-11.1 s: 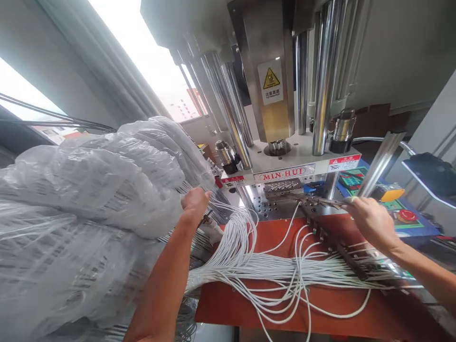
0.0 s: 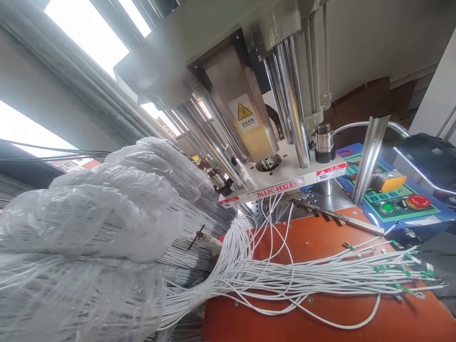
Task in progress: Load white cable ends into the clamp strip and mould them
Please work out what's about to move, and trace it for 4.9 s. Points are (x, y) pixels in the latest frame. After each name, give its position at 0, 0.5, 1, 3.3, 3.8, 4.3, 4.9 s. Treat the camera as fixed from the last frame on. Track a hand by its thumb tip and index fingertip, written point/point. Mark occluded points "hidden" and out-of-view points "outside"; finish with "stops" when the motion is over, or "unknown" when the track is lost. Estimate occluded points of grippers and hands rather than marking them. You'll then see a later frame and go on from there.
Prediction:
bunch of white cables: hidden hidden hidden (331, 251) (351, 256) (343, 260) (342, 270)

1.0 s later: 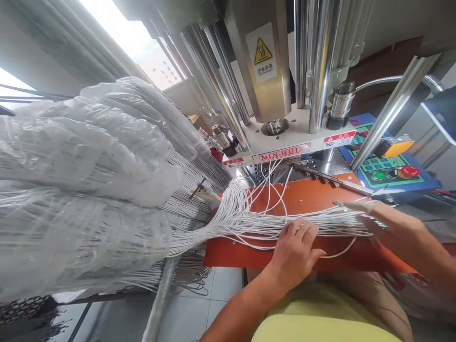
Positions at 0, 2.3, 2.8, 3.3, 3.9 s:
bunch of white cables: hidden (323, 203) (340, 207) (332, 210) (330, 217)
left hand: (322, 255)/(317, 233) (322, 214)/(314, 221) (345, 216)/(330, 219) (360, 216)/(338, 218) (362, 216)/(343, 217)

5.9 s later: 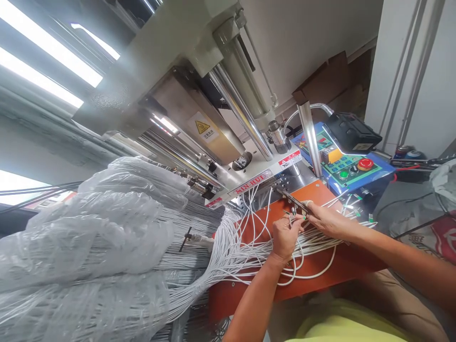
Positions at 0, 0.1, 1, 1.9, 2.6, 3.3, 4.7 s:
bunch of white cables: (296, 234) (296, 234) (286, 232) (288, 235) (288, 234) (284, 230) (282, 225)
left hand: (303, 218)/(304, 218) (302, 218)/(304, 218) (285, 205)/(286, 202) (293, 215)/(297, 214) (293, 211)/(294, 208) (285, 204)/(286, 203) (279, 198)/(282, 198)

